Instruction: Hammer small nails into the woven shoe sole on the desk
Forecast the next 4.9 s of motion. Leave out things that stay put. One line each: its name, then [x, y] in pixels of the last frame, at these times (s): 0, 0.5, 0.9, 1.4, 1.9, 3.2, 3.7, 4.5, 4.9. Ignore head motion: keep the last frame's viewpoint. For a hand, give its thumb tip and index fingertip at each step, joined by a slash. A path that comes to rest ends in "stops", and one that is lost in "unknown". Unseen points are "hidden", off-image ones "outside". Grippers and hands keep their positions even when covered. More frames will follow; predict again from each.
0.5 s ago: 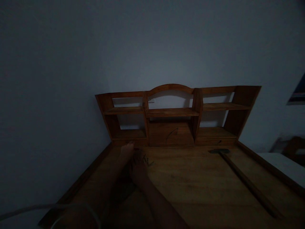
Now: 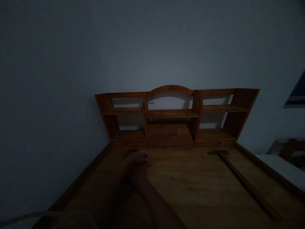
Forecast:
left hand: [149, 160]/[150, 160] [144, 152]/[145, 152] [136, 146]/[136, 148] [139, 148]/[140, 150] [140, 150]/[140, 151] stops
right hand: [131, 167]/[131, 162] [130, 168]/[130, 160] [143, 151]/[140, 147] [175, 148]/[175, 156] [172, 152]/[173, 161] stops

